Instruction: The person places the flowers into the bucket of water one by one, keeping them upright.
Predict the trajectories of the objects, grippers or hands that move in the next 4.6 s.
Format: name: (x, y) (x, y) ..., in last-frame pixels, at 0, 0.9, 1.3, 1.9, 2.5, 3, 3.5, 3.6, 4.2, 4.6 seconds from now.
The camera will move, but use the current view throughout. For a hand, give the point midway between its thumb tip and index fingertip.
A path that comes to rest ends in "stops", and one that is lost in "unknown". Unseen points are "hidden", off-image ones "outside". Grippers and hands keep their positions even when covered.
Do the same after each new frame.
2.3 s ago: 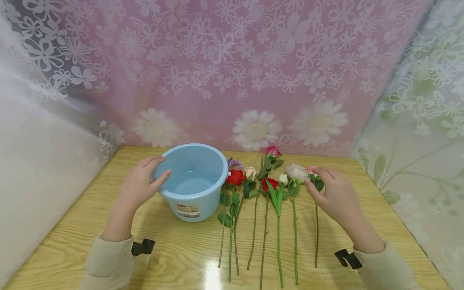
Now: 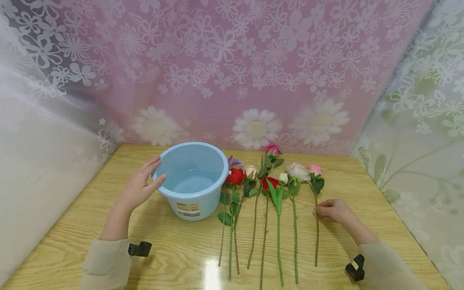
light pink rose: (317, 207) (315, 207) (318, 206) (322, 193) (323, 181) (316, 172) (300, 159) (298, 157) (285, 141) (278, 135)
right hand: (319, 208) (317, 208) (320, 205) (326, 195) (326, 186) (317, 179) (302, 167) (299, 165) (285, 151) (276, 143)

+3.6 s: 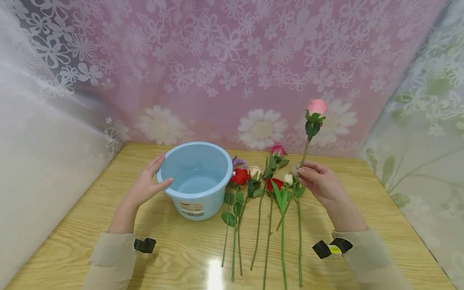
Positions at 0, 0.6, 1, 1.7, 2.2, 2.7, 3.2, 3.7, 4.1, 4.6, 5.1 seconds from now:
light pink rose: (303, 160) (291, 143) (283, 137) (280, 120) (252, 128) (236, 133) (228, 135) (214, 137) (209, 142) (206, 146) (206, 147)
right hand: (305, 167) (290, 153) (282, 144) (274, 126) (247, 140) (232, 146) (225, 149) (215, 154) (211, 159) (211, 164) (211, 165)

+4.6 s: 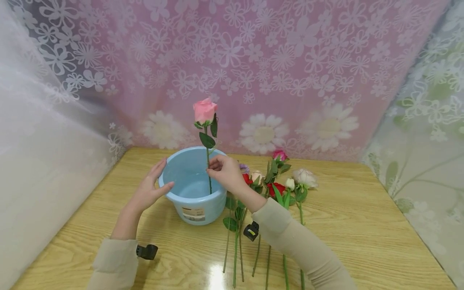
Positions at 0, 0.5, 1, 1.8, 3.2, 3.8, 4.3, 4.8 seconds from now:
right hand: (213, 168) (213, 169) (214, 167) (240, 175) (285, 197) (304, 208) (311, 214) (310, 219)

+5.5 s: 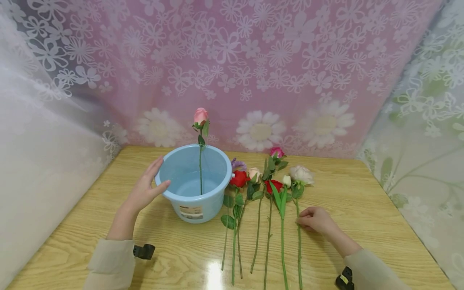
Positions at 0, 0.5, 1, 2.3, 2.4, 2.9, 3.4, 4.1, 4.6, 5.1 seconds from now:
large white rose: (299, 217) (298, 217) (301, 219) (305, 218) (305, 218) (307, 209) (313, 196) (308, 181) (296, 171) (285, 163)
right hand: (302, 219) (302, 220) (304, 221) (309, 215) (309, 215) (312, 208) (317, 197) (312, 187) (298, 180) (285, 173)

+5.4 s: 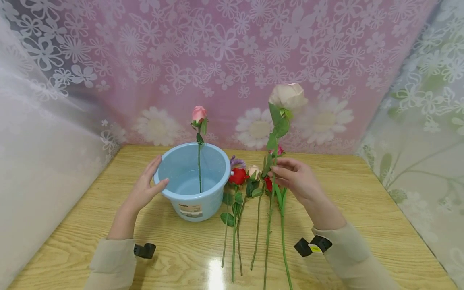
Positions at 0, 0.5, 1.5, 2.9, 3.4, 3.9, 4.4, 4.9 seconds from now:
large white rose: (276, 153) (269, 141) (264, 112) (237, 113) (225, 123) (216, 133) (215, 138) (212, 143)
right hand: (277, 165) (269, 156) (256, 128) (234, 130) (224, 141) (218, 149) (218, 155) (216, 161)

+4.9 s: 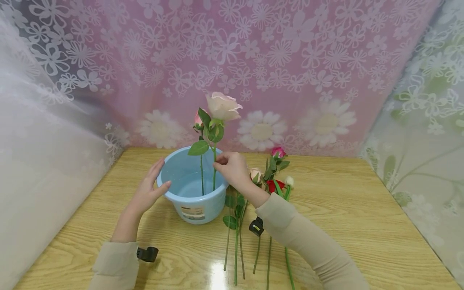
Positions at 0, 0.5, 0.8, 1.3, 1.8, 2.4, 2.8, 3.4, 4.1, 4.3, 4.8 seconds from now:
right hand: (219, 163) (219, 163) (219, 162) (223, 162) (233, 164) (246, 167) (255, 173) (267, 185) (276, 197) (278, 201) (281, 206)

